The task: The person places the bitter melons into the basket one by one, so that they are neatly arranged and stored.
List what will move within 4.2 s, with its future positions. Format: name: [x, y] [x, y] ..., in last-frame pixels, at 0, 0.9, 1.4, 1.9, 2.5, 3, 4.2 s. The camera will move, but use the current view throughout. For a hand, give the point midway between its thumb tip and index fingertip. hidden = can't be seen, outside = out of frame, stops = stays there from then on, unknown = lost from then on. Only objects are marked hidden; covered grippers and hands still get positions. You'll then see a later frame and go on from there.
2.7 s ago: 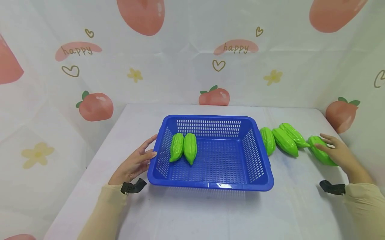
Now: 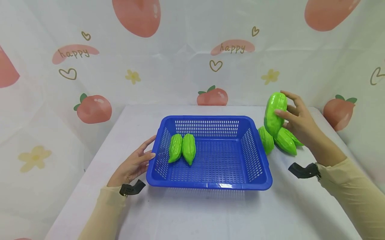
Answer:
green bitter melon: [276, 114] [219, 117] [209, 131] [204, 142] [205, 145] [204, 147] [202, 148]
right hand: [278, 100] [218, 104] [205, 120] [200, 132] [200, 136] [198, 139] [197, 139]

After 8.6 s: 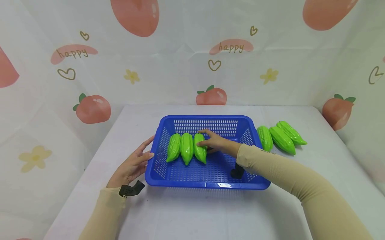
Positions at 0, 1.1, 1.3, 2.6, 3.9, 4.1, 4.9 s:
right hand: [196, 139] [196, 139] [196, 139] [196, 139] [196, 136] [197, 136] [226, 108]

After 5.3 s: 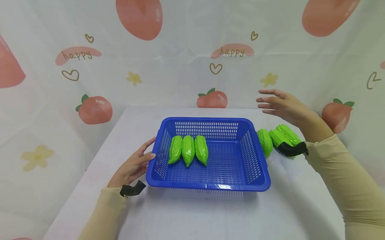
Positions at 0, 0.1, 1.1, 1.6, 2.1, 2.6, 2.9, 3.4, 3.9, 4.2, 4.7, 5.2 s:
green bitter melon: [290, 135] [290, 135] [290, 135] [290, 136] [292, 132] [287, 118] [278, 112] [260, 111] [241, 116] [228, 123] [216, 134] [215, 145]
right hand: [261, 96] [270, 93] [293, 114] [290, 129] [292, 126] [286, 110] [277, 104] [259, 102] [240, 107] [228, 111] [213, 123] [211, 135]

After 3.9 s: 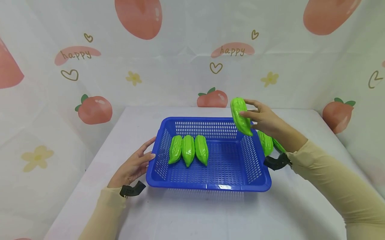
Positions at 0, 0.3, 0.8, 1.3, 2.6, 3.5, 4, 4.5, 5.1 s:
green bitter melon: [241, 116] [229, 123] [216, 134] [215, 145] [214, 149] stops
right hand: [241, 106] [228, 111] [213, 122] [211, 135] [209, 140] [209, 132] [221, 108] [259, 88] [283, 103]

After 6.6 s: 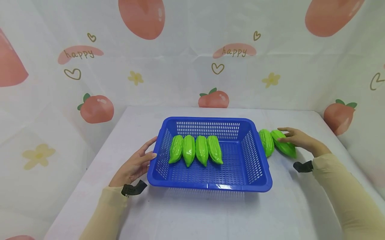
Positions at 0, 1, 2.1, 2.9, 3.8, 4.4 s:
green bitter melon: [284, 143] [285, 117] [259, 119] [243, 133] [242, 148] [241, 148]
right hand: [278, 135] [285, 106] [265, 109] [247, 125] [240, 141] [238, 140]

